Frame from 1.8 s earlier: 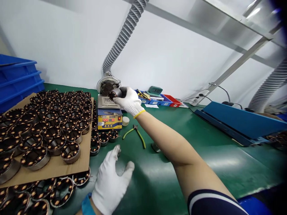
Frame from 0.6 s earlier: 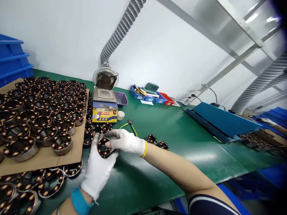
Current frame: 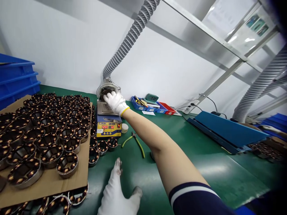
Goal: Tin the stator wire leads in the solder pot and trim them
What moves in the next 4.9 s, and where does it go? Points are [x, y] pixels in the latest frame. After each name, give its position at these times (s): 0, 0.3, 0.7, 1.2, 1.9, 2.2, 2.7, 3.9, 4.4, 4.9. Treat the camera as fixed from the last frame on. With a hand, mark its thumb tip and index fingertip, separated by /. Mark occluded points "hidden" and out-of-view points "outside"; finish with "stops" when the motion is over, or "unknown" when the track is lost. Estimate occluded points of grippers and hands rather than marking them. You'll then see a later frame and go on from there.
copper-wound stator: [107, 94] [112, 94] [122, 98] [113, 102] [114, 102] [113, 102] [114, 102] [200, 179] [207, 178] [201, 178]
right hand: [107, 99]/[104, 97] [112, 97]/[109, 92] [118, 98]/[119, 98] [111, 104]/[113, 101] [111, 104]/[113, 100] [111, 104]/[113, 100] [111, 104]/[113, 101] [195, 168]/[192, 169] [180, 174]/[181, 162] [171, 175]/[171, 161]

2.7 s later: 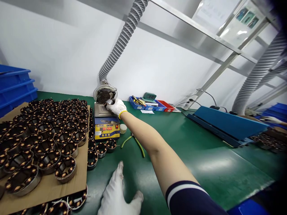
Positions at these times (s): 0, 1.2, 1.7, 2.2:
copper-wound stator: [110, 104] [200, 176] [205, 173] [198, 174]
right hand: [107, 106]/[109, 103] [196, 164]/[192, 165] [180, 171]/[180, 159] [171, 173]/[170, 159]

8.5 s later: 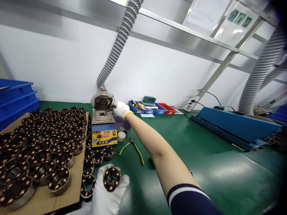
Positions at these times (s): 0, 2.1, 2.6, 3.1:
thin metal solder scraper: [112, 106] [108, 114] stops
right hand: [114, 108]/[110, 107] [111, 117]/[108, 115] [112, 118]/[109, 116] [114, 116]/[112, 116]

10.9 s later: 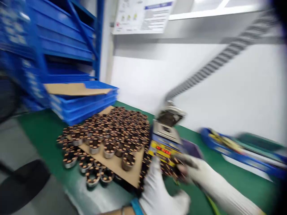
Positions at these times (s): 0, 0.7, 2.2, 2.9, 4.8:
copper-wound stator: [178, 169] [177, 123] [236, 147] hidden hidden
copper-wound stator: hidden hidden [167, 196] [175, 201] hidden
left hand: [171, 188]/[154, 157] outside/[176, 188] [170, 196]/[166, 188] [184, 212]/[178, 205] unknown
right hand: [166, 157]/[161, 147] [171, 127]/[175, 121] [235, 148]/[235, 139] outside unknown

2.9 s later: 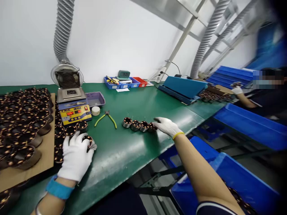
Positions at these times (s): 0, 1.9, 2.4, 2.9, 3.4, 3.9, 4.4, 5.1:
copper-wound stator: [88, 143] hidden [87, 123] [86, 123] [86, 120] [84, 125] [91, 107] [61, 83]

